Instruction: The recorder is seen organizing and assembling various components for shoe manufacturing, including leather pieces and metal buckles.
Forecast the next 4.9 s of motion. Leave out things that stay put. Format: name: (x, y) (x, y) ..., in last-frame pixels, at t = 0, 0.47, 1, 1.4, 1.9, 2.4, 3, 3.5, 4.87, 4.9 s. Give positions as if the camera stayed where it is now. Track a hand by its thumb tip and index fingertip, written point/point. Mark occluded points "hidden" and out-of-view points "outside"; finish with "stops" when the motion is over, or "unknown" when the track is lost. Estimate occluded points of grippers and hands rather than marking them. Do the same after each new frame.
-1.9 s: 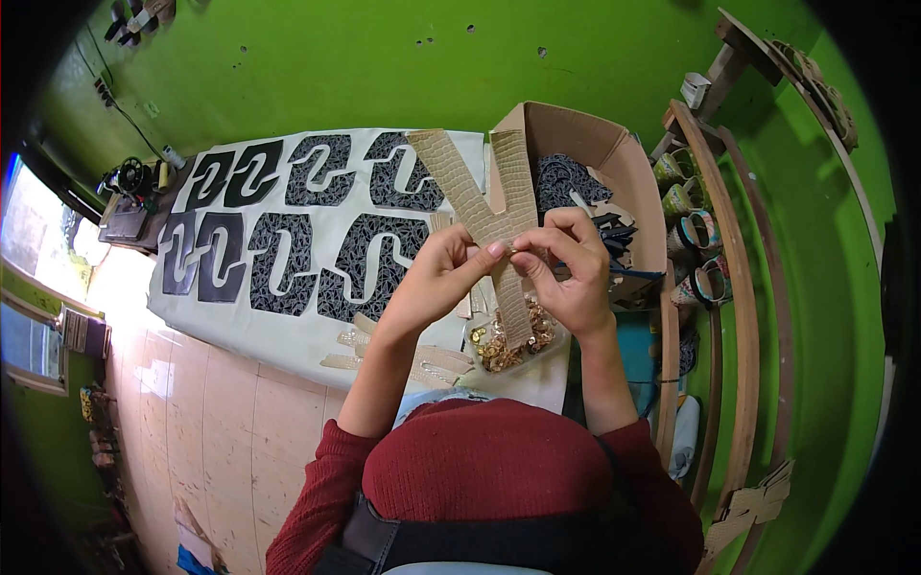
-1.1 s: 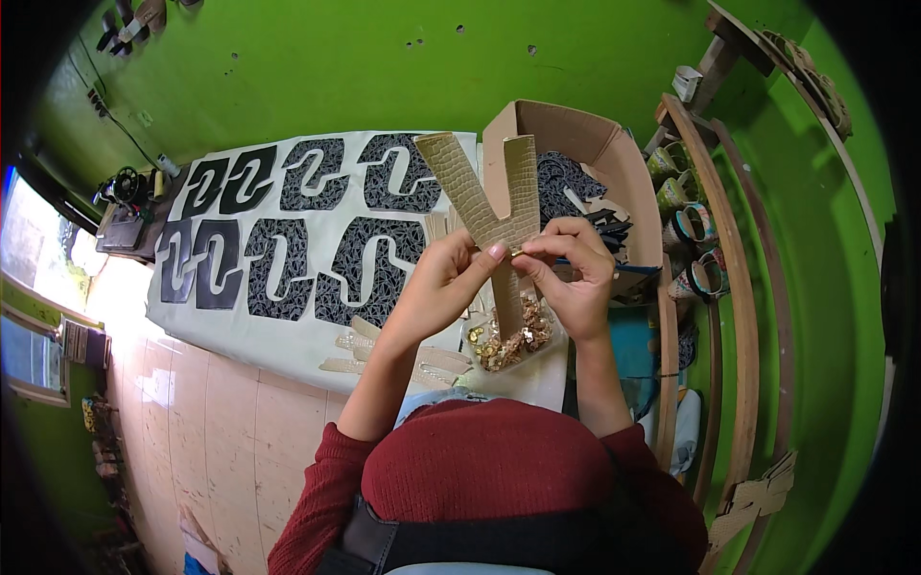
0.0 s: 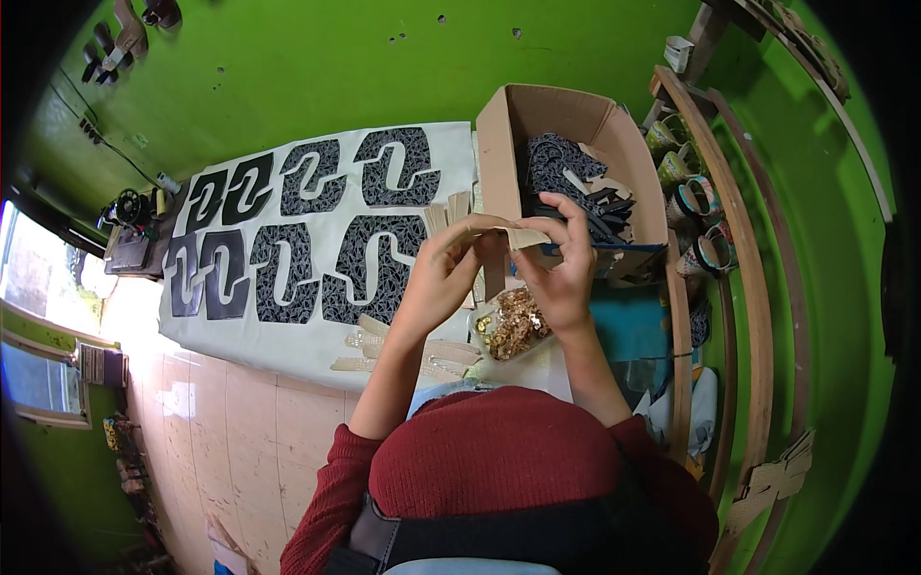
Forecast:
beige H-shaped leather sandal upper: (497, 236) (491, 231) (493, 250) (500, 278) (498, 286) (505, 322) (496, 290) (488, 251) (484, 262) (484, 262)
left hand: (484, 246)/(504, 226) (482, 248)/(481, 225) (483, 252)/(481, 245) (491, 273)/(486, 273) (497, 304)/(502, 299) (512, 341)/(505, 345) (453, 286)/(456, 253) (482, 266)/(488, 273) (477, 273)/(469, 273) (477, 273)/(468, 273)
right hand: (510, 242)/(549, 198) (507, 242)/(511, 227) (514, 258)/(516, 239) (509, 281)/(513, 266) (511, 302)/(519, 290) (520, 338)/(530, 326) (517, 308)/(520, 307) (520, 265)/(513, 257) (498, 278)/(495, 261) (498, 278)/(494, 262)

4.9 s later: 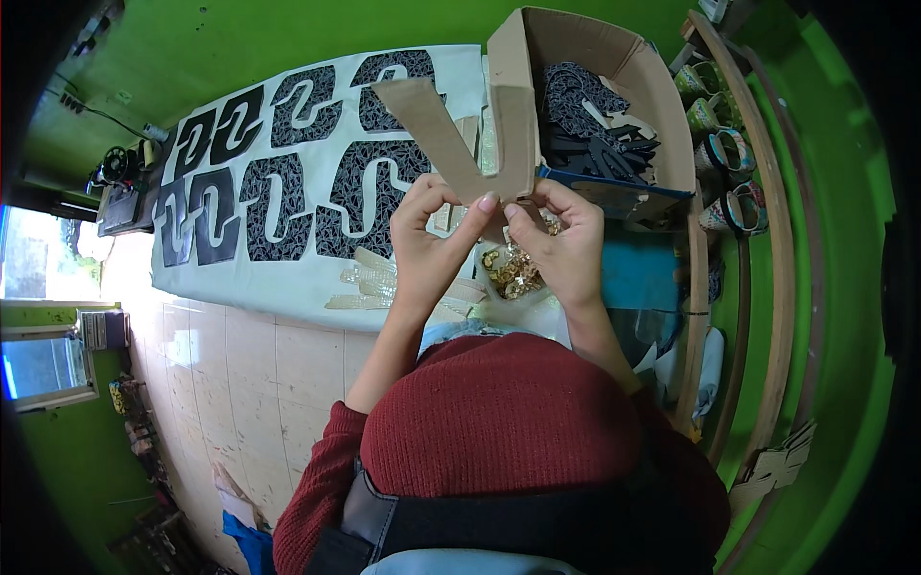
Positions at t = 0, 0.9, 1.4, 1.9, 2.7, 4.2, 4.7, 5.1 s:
beige H-shaped leather sandal upper: (497, 190) (489, 193) (491, 195) (493, 208) (454, 195) (462, 198) (469, 172) (462, 177)
small gold metal buckle: hidden hidden hidden hidden (464, 196) (459, 194) (459, 182) (460, 173)
left hand: (489, 203)/(478, 203) (481, 203)/(479, 204) (480, 205)/(481, 211) (473, 195)/(485, 196) (460, 223)/(454, 200) (451, 191)/(450, 189) (460, 172)/(443, 168) (445, 216)/(429, 198)
right hand: (513, 209)/(509, 191) (502, 215)/(503, 185) (506, 220)/(508, 187) (504, 227)/(509, 187) (485, 223)/(475, 207) (480, 234)/(480, 213) (535, 245)/(529, 237) (502, 268)/(498, 262)

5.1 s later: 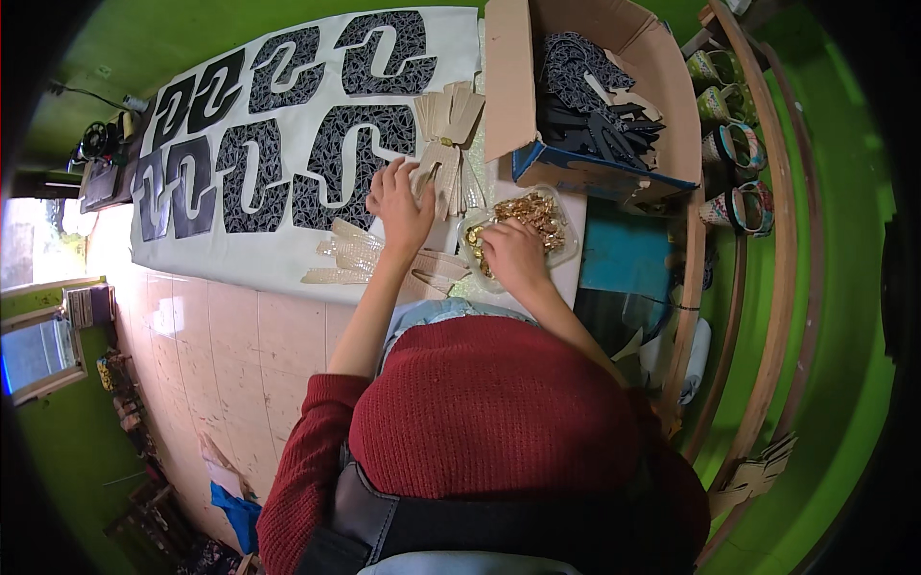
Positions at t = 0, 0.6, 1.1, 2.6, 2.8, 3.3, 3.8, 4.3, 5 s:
beige H-shaped leather sandal upper: (412, 266) (412, 266) (389, 269) (436, 170) (442, 177) (447, 179) (448, 183) (453, 186) (466, 174)
small gold metal buckle: hidden (470, 230) (497, 216) (477, 185) (465, 193) (471, 191) (468, 194) (470, 197) (485, 182)
left hand: (428, 186)/(411, 167) (403, 253)/(396, 226) (397, 276)/(398, 239) (446, 191)/(449, 178) (454, 196)/(458, 181) (452, 201)/(448, 180) (448, 201)/(446, 179) (457, 201)/(452, 174) (472, 189)/(465, 167)
right hand: (486, 244)/(483, 237) (481, 241)/(480, 233) (505, 217)/(500, 212) (488, 193)/(485, 175) (480, 198)/(479, 180) (485, 198)/(495, 186) (484, 200)/(509, 180) (486, 198)/(500, 177) (496, 189)/(505, 174)

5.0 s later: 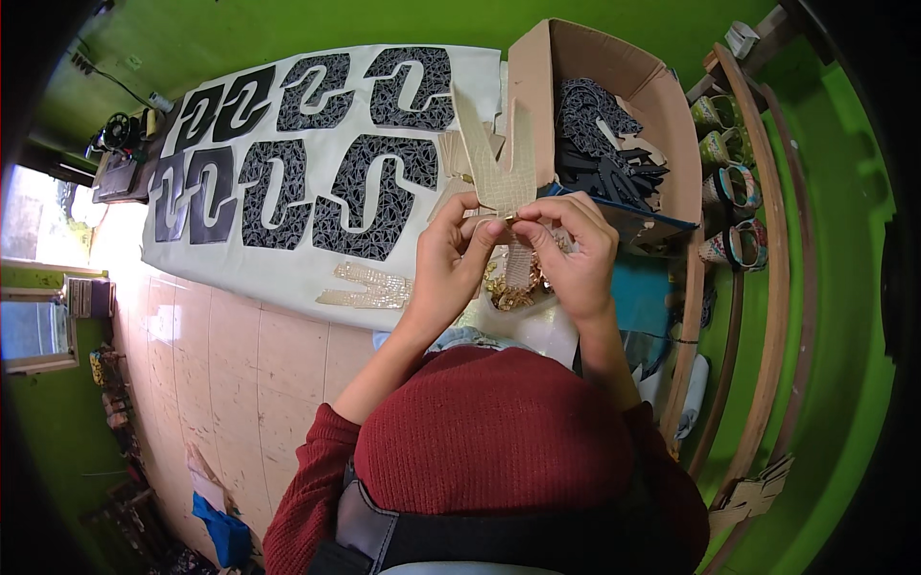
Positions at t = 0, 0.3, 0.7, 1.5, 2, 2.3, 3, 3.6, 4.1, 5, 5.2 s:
beige H-shaped leather sandal upper: (508, 208) (515, 208) (513, 206) (509, 195) (523, 193) (521, 197) (522, 197) (515, 210) (500, 200) (500, 216) (497, 219)
left hand: (498, 224)/(492, 204) (502, 221)/(492, 204) (504, 221)/(497, 207) (490, 194)/(500, 199) (506, 199)/(512, 202) (501, 198)/(518, 182) (503, 201)/(518, 181) (506, 216)/(504, 195) (495, 219)/(481, 202) (490, 244)/(484, 222) (483, 246)/(483, 223)
right hand: (521, 225)/(530, 212) (524, 225)/(531, 213) (527, 222)/(531, 212) (517, 219)/(523, 202) (524, 218)/(533, 202) (522, 226)/(536, 207) (527, 218)/(540, 211) (536, 209)/(562, 173) (512, 215)/(529, 209) (521, 232)/(532, 244) (513, 238)/(527, 249)

